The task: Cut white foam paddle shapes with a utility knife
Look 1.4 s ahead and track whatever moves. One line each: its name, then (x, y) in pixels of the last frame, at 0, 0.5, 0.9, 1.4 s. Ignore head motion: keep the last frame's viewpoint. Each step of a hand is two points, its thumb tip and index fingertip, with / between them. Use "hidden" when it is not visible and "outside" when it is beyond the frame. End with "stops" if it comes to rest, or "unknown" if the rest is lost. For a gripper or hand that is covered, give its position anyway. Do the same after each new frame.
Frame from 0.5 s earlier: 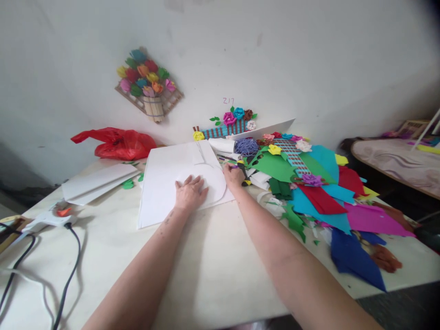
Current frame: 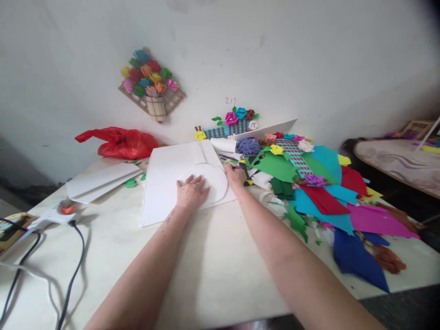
left hand: (207, 188)/(207, 182) (212, 187)/(208, 185) (212, 188)/(209, 180) (215, 182)/(210, 184)
right hand: (230, 164)/(226, 170) (226, 158)/(223, 160) (220, 161)/(217, 168) (219, 162)/(215, 172)

